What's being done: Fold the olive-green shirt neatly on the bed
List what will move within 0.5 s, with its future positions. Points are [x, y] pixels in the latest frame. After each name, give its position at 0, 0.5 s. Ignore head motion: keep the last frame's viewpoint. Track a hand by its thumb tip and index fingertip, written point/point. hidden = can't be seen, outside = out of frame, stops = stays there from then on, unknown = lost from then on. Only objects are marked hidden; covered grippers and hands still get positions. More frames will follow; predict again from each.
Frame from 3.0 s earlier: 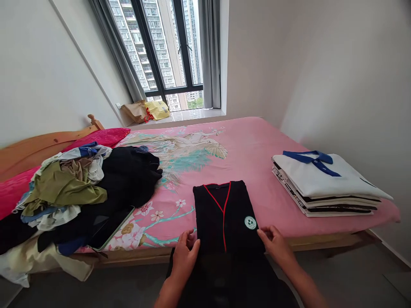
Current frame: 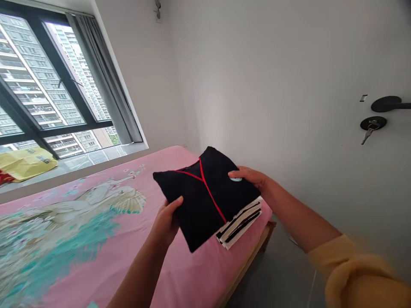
black top with red trim: [205, 193] [222, 188]
left hand: [183, 196]/[183, 189] [209, 191]/[207, 192]
right hand: [229, 174]/[223, 174] [239, 179]/[236, 180]

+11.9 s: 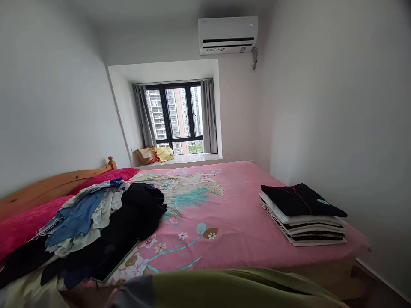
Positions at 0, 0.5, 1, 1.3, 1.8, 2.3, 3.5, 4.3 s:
olive-green shirt: hidden hidden outside outside [203, 286] [225, 267] [223, 253] [225, 253]

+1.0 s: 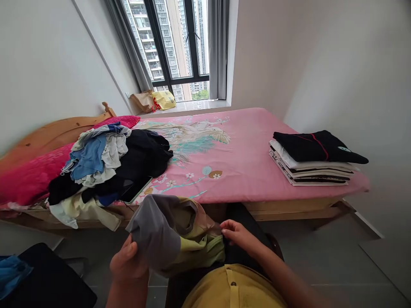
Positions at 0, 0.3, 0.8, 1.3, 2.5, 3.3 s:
olive-green shirt: [180, 238] [174, 236] [206, 211] [226, 197] [223, 188] [224, 188]
left hand: [133, 242]/[136, 224] [135, 245]/[138, 235] [130, 223]/[133, 214] unknown
right hand: [222, 231]/[221, 229] [206, 236]/[206, 226] [281, 181]/[278, 182] [273, 140]/[272, 139] [257, 216]/[256, 212] [260, 213]/[261, 209]

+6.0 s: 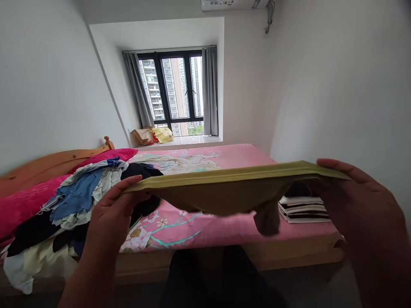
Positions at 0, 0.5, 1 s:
olive-green shirt: [228, 190] [203, 243] [207, 242]
left hand: [142, 191]/[138, 179] [141, 265]/[143, 266] outside/[215, 275]
right hand: [318, 178]/[314, 166] [263, 286]/[253, 281] [248, 301]/[238, 292]

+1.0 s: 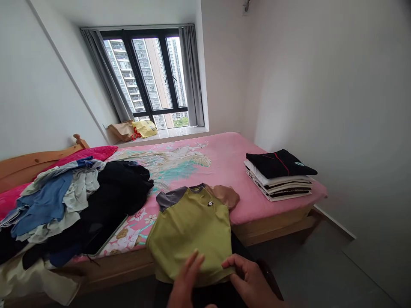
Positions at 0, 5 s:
olive-green shirt: [193, 231] [217, 219]
left hand: [209, 302]/[202, 260] [156, 178]/[158, 177]
right hand: [233, 276]/[224, 270] [244, 136]/[242, 137]

